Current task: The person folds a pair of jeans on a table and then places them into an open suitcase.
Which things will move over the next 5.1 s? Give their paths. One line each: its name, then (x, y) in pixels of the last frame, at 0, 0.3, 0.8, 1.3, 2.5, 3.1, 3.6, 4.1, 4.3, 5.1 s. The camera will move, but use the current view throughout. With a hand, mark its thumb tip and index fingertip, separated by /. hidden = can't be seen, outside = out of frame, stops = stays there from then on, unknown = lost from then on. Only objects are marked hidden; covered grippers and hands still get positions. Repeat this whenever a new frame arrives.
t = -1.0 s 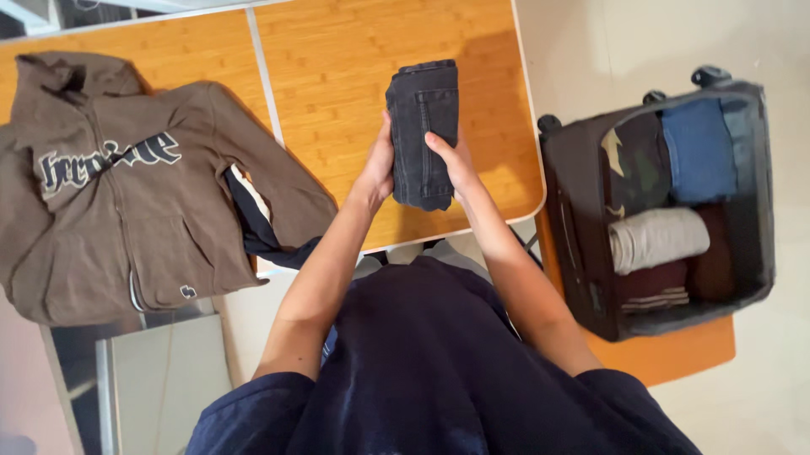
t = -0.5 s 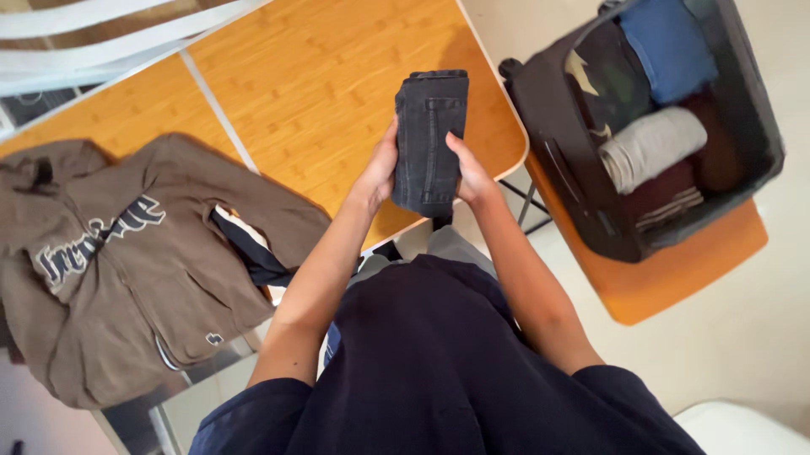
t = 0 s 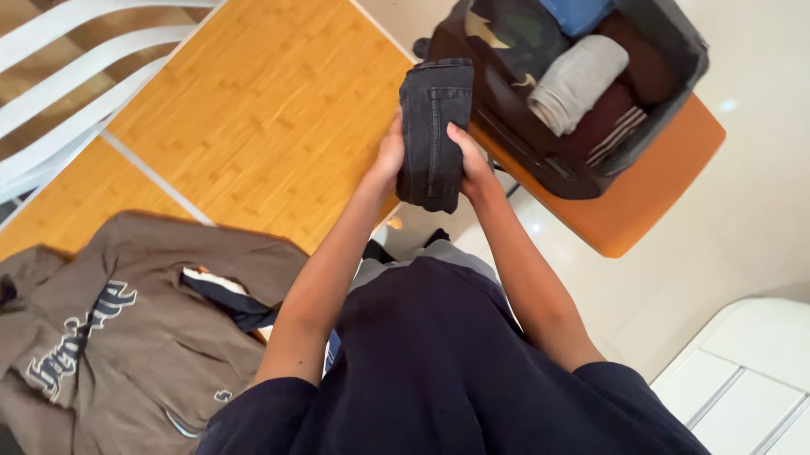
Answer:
rolled black jeans: (434, 134) (478, 134) (548, 130) (591, 132) (661, 49) (670, 20) (667, 23) (668, 28) (657, 37) (675, 21)
left hand: (400, 107)/(433, 111) (445, 102)/(470, 114) (547, 102)/(528, 97) (606, 87)/(571, 75) (639, 13)/outside outside outside (672, 0)/outside (668, 1)/outside (670, 0)/outside
right hand: (450, 126)/(430, 124) (497, 124)/(475, 117) (571, 124)/(544, 121) (608, 128)/(580, 127) (714, 117)/(665, 85) (710, 51)/(710, 40) (692, 62)/(711, 39) (702, 43)/(704, 61) (699, 41)/(689, 57) (641, 53)/(715, 15)

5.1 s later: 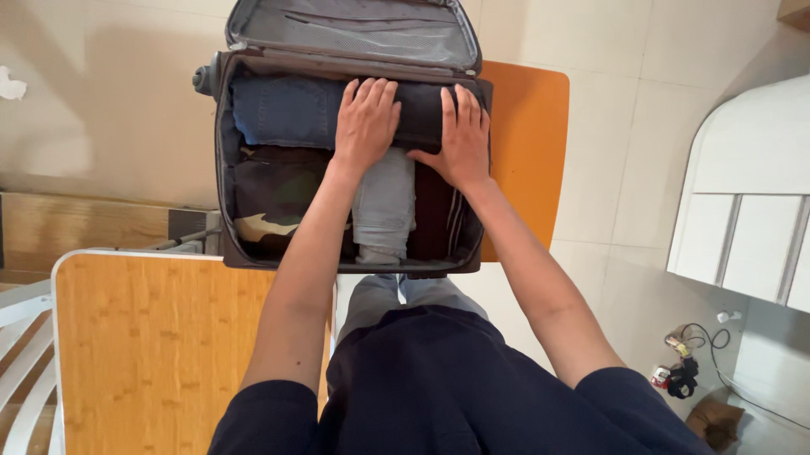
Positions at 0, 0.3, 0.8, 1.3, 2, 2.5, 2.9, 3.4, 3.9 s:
left hand: (398, 104)/(392, 81) (402, 102)/(391, 82) (399, 102)/(388, 80) (401, 108)/(391, 84) (405, 110)/(392, 79) (406, 110)/(392, 82) (409, 124)/(393, 87) (413, 183)/(386, 135) (410, 191)/(393, 150)
right hand: (415, 152)/(448, 90) (422, 148)/(444, 89) (419, 149)/(440, 90) (419, 156)/(441, 92) (423, 108)/(428, 86) (421, 111)/(427, 88) (422, 113)/(427, 90) (390, 128)/(390, 88) (389, 121)/(388, 82)

